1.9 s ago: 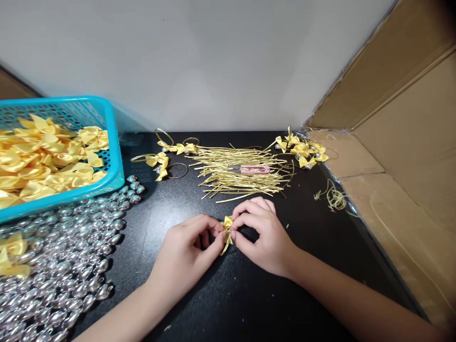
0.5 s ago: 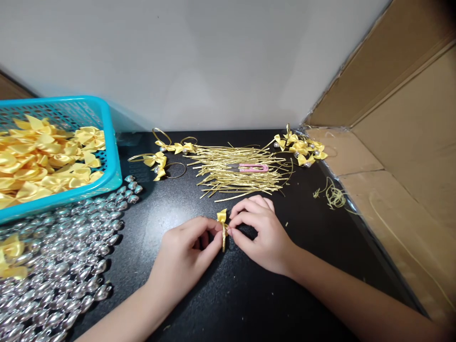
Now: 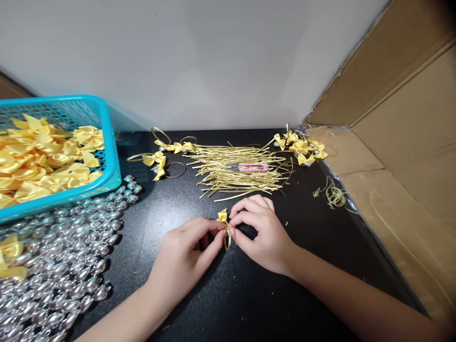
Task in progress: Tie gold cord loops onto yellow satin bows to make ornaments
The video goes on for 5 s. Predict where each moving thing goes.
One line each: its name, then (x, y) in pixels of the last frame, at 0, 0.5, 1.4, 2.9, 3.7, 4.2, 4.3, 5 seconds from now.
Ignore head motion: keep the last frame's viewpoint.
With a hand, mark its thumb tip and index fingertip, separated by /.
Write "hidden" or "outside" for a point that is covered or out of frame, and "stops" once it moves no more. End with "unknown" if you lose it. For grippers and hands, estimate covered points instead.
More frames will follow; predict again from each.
yellow satin bow with gold cord loop and silver bead: (224, 224) (224, 224) (227, 230) (226, 231) (226, 231) (222, 231) (222, 232) (225, 234)
left hand: (220, 234)/(224, 236) (221, 232)/(224, 238) (221, 233)/(221, 242) (222, 234)/(222, 241) (220, 235)/(222, 240) (219, 230)/(216, 228) (218, 230)/(216, 222) (228, 234)/(226, 230)

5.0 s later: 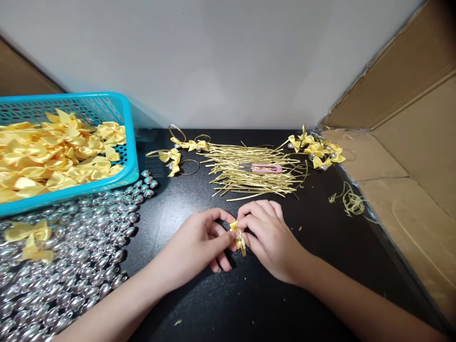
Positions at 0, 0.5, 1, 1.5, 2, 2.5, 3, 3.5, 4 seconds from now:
left hand: (241, 235)/(238, 230) (237, 238)/(236, 233) (240, 237)/(236, 232) (240, 238)/(235, 235) (240, 241)/(235, 239) stops
right hand: (241, 231)/(238, 235) (243, 231)/(239, 238) (242, 231)/(240, 237) (244, 232)/(241, 239) (245, 234)/(245, 241) (246, 233)/(247, 239) (240, 235)/(244, 242) (245, 237)/(245, 241) (241, 241)/(241, 238)

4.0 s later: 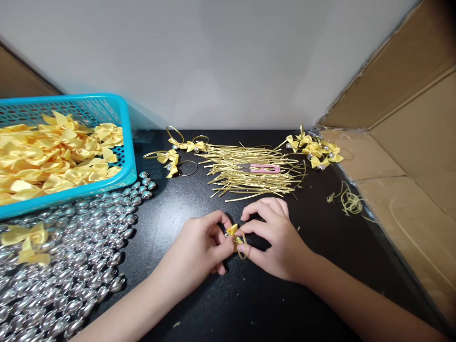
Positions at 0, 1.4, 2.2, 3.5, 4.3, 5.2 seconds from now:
left hand: (238, 241)/(234, 240) (237, 240)/(234, 241) (233, 242)/(229, 246) (233, 245)/(237, 252) (240, 242)/(243, 252) (249, 247)/(245, 257)
right hand: (239, 241)/(239, 238) (246, 233)/(248, 239) (246, 234)/(249, 240) stops

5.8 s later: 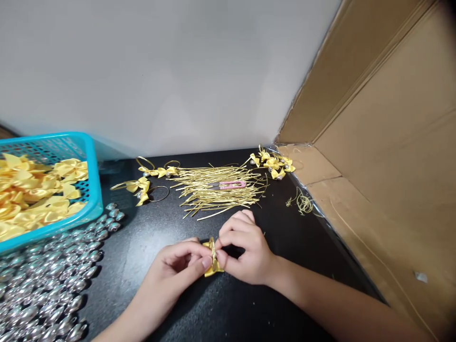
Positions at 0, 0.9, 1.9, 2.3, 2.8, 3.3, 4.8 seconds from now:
yellow satin bow with gold cord loop and silver bead: (212, 258) (212, 248) (213, 251) (212, 249) (211, 248) (210, 248) (214, 258)
left hand: (212, 259)/(214, 266) (210, 258)/(221, 247) (214, 258)/(214, 250) (213, 255)/(209, 257) (211, 255)/(212, 258) (209, 253)/(210, 256) (212, 268)/(213, 268)

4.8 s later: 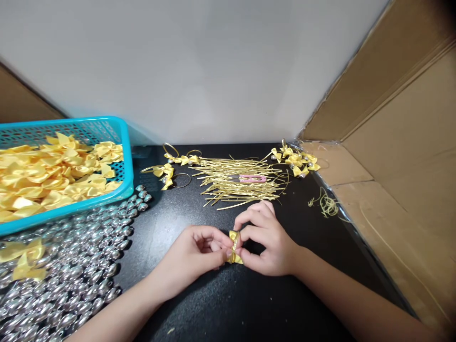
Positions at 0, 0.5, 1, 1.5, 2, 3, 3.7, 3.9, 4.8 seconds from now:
yellow satin bow with gold cord loop and silver bead: (234, 247) (234, 244) (235, 244) (235, 248) (234, 247) (234, 243) (223, 235) (224, 237) (230, 236)
left hand: (232, 257)/(233, 256) (235, 255)/(232, 253) (237, 255)/(232, 253) (237, 254)/(234, 259) (234, 252)/(232, 257) (235, 250)/(230, 251) (226, 239)/(228, 223) (226, 240)/(228, 230) (228, 235)/(227, 231)
right hand: (239, 245)/(241, 250) (240, 242)/(243, 246) (242, 239)/(250, 250) (238, 245)/(246, 253) (239, 244)/(241, 250) (241, 241)/(247, 248) (229, 242)/(228, 231) (230, 241)/(231, 232) (233, 232)/(229, 224)

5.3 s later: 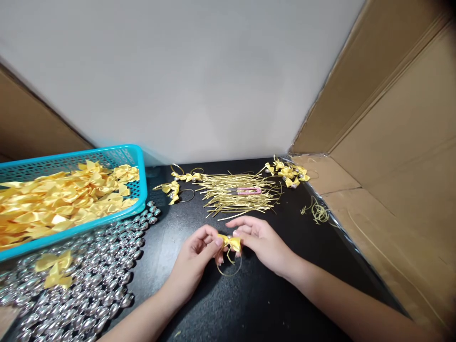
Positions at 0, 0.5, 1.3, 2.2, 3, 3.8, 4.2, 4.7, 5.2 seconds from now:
yellow satin bow with gold cord loop and silver bead: (229, 244) (226, 244) (225, 245) (223, 249) (225, 256) (225, 253) (225, 249) (226, 243) (227, 243)
left hand: (226, 237)/(219, 246) (225, 237)/(222, 233) (227, 244)/(227, 243) (231, 254)/(229, 257) (228, 258)/(235, 265) (227, 257)/(232, 262) (227, 252)/(230, 255) (220, 242)/(221, 242) (220, 247)/(225, 248)
right hand: (233, 231)/(229, 227) (233, 244)/(227, 246) (230, 242)/(228, 249) (234, 247)/(231, 252) (237, 259)/(235, 266) (235, 252)/(236, 259) (234, 253)/(234, 251) (236, 241)/(236, 248) (235, 240)/(234, 247)

